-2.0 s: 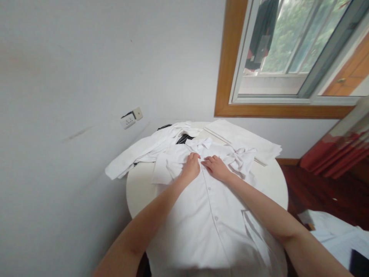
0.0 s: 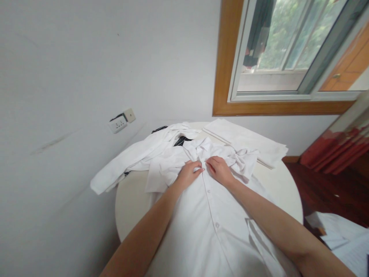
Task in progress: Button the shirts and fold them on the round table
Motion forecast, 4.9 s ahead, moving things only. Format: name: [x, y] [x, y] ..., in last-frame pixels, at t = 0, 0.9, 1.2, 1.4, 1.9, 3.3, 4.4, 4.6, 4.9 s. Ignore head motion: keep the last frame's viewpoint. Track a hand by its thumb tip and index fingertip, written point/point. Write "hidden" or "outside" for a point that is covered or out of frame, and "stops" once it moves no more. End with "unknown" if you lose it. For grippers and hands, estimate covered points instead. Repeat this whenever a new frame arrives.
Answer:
white short-sleeved button shirt: [211, 209] [212, 212] [213, 212] [214, 213] [214, 213] [218, 218] [213, 206] stops
left hand: [203, 170]/[203, 169] [200, 170]/[203, 166] [202, 188]/[205, 189] [201, 189]/[204, 188] [204, 193]/[208, 190] [215, 207]/[215, 212] [213, 193]/[215, 190] stops
right hand: [208, 164]/[205, 164] [209, 171]/[208, 173] [210, 196]/[208, 183] [211, 195]/[212, 189] [215, 189]/[214, 190] [222, 179]/[221, 181] [221, 162]/[220, 161] stops

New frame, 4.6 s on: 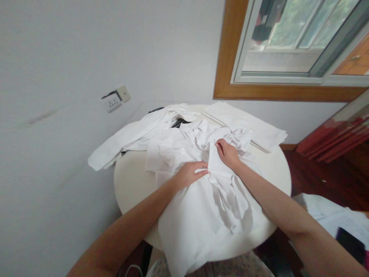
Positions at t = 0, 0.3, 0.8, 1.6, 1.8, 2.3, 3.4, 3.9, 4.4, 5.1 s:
white short-sleeved button shirt: [206, 185] [206, 185] [207, 188] [206, 182] [206, 183] [204, 165] [191, 151] [135, 113] [141, 124] [140, 129]
left hand: [208, 172]/[209, 170] [208, 172]/[209, 170] [199, 153]/[202, 150] [185, 132]/[181, 131] [185, 126]/[182, 126] [193, 94]/[197, 96] [176, 146]/[177, 132] [108, 101]/[109, 101] [145, 122]/[144, 115] [186, 138]/[192, 130]
right hand: [217, 145]/[216, 144] [217, 146]/[216, 145] [212, 157]/[212, 160] unknown

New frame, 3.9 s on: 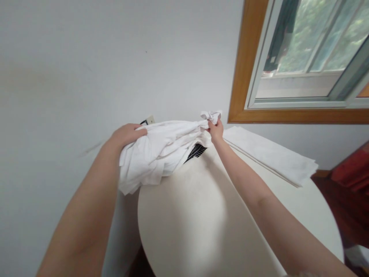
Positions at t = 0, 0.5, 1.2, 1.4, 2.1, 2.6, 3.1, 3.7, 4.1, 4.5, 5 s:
white short-sleeved button shirt: [164, 142] [167, 150] [166, 155] stops
off-white button shirt: [268, 153] [268, 153] [267, 148] [269, 147] [243, 182] [240, 189] [242, 211] [240, 259] [237, 249] [253, 254] [250, 242]
left hand: [146, 133]/[145, 133] [171, 149]/[170, 142] [207, 166]/[213, 157] [212, 175]/[217, 168] [204, 169]/[202, 163] [201, 173]/[199, 172] [201, 215]/[197, 210] [216, 204]/[224, 190] [216, 189]/[219, 186] [215, 175]/[211, 175] [212, 150]/[209, 153]
right hand: [208, 121]/[211, 118] [207, 143]/[205, 143] [257, 154]/[258, 154] [262, 151]/[261, 152] [265, 191]/[254, 189] [253, 205]/[243, 196] [257, 185]/[261, 162] [281, 238]/[257, 220] [251, 197]/[247, 195] [276, 216]/[263, 208] [263, 157]/[255, 153]

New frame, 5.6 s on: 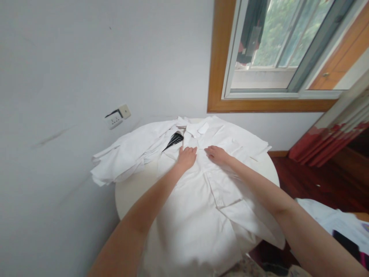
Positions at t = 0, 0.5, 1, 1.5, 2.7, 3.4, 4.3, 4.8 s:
off-white button shirt: [209, 196] [208, 212] [209, 213] [209, 211] [204, 202] [201, 191] stops
left hand: [196, 154]/[197, 148] [187, 171]/[188, 172] [137, 169]/[138, 173] [196, 187]/[194, 170] [187, 144]/[191, 142] [190, 145]/[194, 143] stops
right hand: [209, 155]/[205, 150] [210, 169]/[208, 168] [243, 149]/[243, 149] [211, 175]/[205, 164] [198, 145]/[195, 139] [198, 144]/[196, 142] [198, 145]/[195, 143] [197, 147]/[194, 146]

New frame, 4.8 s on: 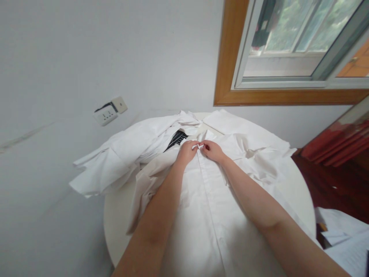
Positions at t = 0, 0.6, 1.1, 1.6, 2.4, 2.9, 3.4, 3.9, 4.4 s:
left hand: [196, 147]/[200, 144] [196, 147]/[198, 144] [197, 147]/[197, 145] [197, 147]/[198, 145] [194, 148]/[197, 144] [194, 148]/[197, 144] [194, 147]/[197, 144] [192, 146]/[197, 142] [200, 163]/[207, 165]
right hand: [203, 148]/[200, 146] [201, 148]/[200, 145] [200, 148]/[198, 146] [201, 148]/[199, 145] [202, 148]/[199, 146] [202, 149]/[198, 148] [203, 150]/[200, 150] [213, 138]/[211, 139] [213, 136]/[212, 137]

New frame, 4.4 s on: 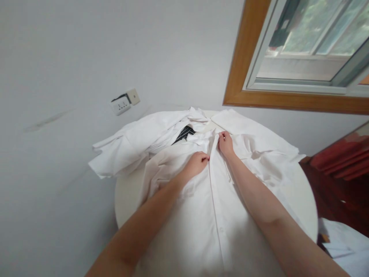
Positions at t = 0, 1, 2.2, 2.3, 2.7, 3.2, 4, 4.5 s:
off-white button shirt: [214, 203] [215, 210] stops
right hand: [220, 134]/[218, 135] [214, 137]/[214, 136] [218, 162]/[215, 163] [219, 162]/[215, 163] [218, 164]/[216, 165] [219, 164]/[216, 166] [217, 166]/[218, 168] [216, 166]/[220, 167]

